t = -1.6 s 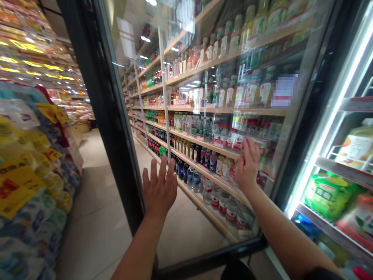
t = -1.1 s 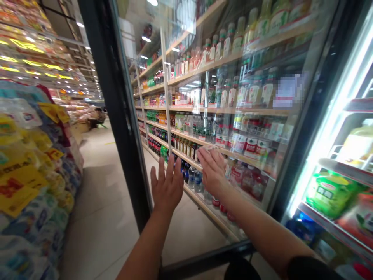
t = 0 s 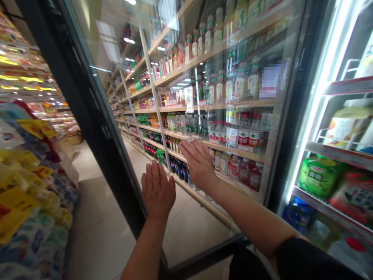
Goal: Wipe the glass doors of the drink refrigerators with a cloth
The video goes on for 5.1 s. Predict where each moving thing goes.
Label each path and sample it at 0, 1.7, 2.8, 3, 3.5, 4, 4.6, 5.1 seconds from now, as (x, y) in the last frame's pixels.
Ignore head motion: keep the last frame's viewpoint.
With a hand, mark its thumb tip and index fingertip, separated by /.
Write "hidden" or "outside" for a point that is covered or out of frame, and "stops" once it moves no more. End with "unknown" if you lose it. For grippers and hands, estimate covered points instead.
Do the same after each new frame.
white patterned cloth: (191, 145) (177, 70) outside outside outside outside outside outside
black-framed glass refrigerator door: (189, 128) hidden outside outside outside outside (159, 4) (162, 6)
right hand: (189, 162)/(177, 149) (164, 75)/(156, 75) outside (182, 26)/outside outside (190, 8)/outside (192, 19)/outside (196, 18)/outside

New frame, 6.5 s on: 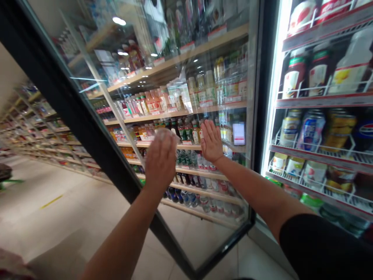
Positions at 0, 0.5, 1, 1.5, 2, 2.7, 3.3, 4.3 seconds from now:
white patterned cloth: (167, 138) (184, 137) (181, 132) (160, 121) (157, 119) (201, 135) (197, 135) (205, 109)
black-framed glass refrigerator door: (175, 128) (176, 130) (176, 129) (177, 128) (179, 128) (178, 128) (176, 126) (169, 121)
left hand: (170, 152)/(174, 135) (175, 145)/(186, 128) (177, 145)/(190, 131) (169, 144)/(177, 125) (172, 138)/(174, 119) (195, 148)/(196, 127) (185, 149)/(180, 130) (183, 147)/(179, 129)
right hand: (202, 140)/(201, 124) (203, 140)/(201, 123) (203, 139)/(202, 123) (203, 140)/(201, 124) (203, 140)/(201, 124) (201, 146)/(204, 129) (195, 150)/(191, 134) (202, 128)/(203, 110)

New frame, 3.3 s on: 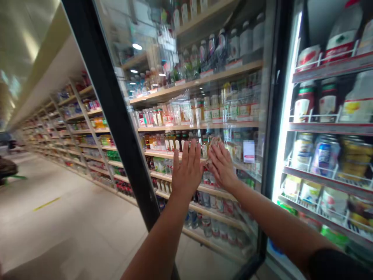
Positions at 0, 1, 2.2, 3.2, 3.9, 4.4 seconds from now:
white patterned cloth: (215, 149) (224, 125) (223, 120) (237, 132) (263, 123) (246, 129)
black-framed glass refrigerator door: (197, 138) (191, 134) (188, 132) (195, 136) (197, 136) (198, 136)
right hand: (211, 162)/(211, 147) (219, 142)/(223, 126) (218, 135)/(221, 119) (235, 136)/(239, 122) (257, 128)/(262, 116) (242, 133)/(246, 118)

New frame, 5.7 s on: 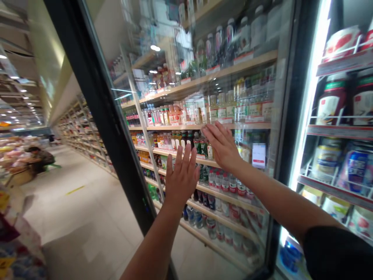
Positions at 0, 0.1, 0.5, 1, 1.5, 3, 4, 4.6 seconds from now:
white patterned cloth: (210, 131) (217, 118) (221, 119) (222, 115) (229, 124) (201, 111) (238, 125) (221, 157)
black-framed glass refrigerator door: (201, 140) (201, 141) (201, 141) (200, 142) (196, 140) (203, 141) (209, 145) (207, 147)
right hand: (215, 138)/(206, 122) (219, 133)/(210, 116) (221, 134)/(213, 117) (219, 131)/(212, 112) (225, 139)/(219, 122) (205, 122)/(192, 105) (232, 141)/(229, 127) (229, 160)/(219, 153)

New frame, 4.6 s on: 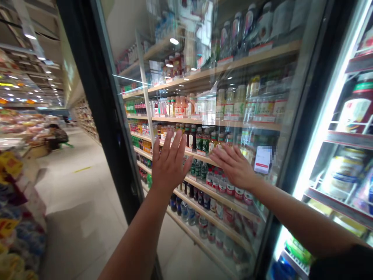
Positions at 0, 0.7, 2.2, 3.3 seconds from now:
white patterned cloth: (219, 152) (247, 138) (187, 158) (191, 192)
black-framed glass refrigerator door: (205, 138) (204, 139) (196, 141) (191, 131)
left hand: (191, 156)/(187, 135) (179, 175)/(177, 160) (173, 207)/(162, 197) (177, 194)/(174, 182)
right hand: (228, 157)/(218, 147) (239, 152)/(241, 137) (184, 174)/(180, 160) (195, 196)/(185, 187)

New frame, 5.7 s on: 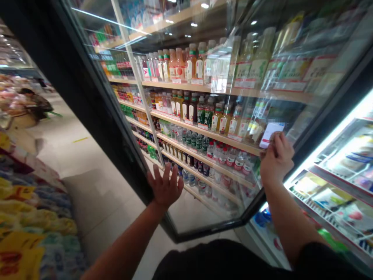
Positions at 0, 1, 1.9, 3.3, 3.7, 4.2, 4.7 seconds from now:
white patterned cloth: (276, 141) (218, 151) (213, 146) (212, 153) (182, 159) (171, 166) (202, 165)
black-framed glass refrigerator door: (195, 109) (200, 110) (203, 105) (196, 101) (198, 102) (199, 104) (200, 105)
left hand: (180, 177)/(178, 167) (182, 185)/(176, 176) (181, 184)/(176, 175) (178, 181)/(177, 174) (179, 183)/(176, 175) (176, 185)/(176, 177) (179, 183)/(179, 175)
right hand: (269, 146)/(271, 136) (217, 163)/(209, 155) (211, 160)/(202, 150) (207, 161)/(197, 150) (179, 169)/(169, 163) (163, 178)/(155, 173) (198, 173)/(186, 167)

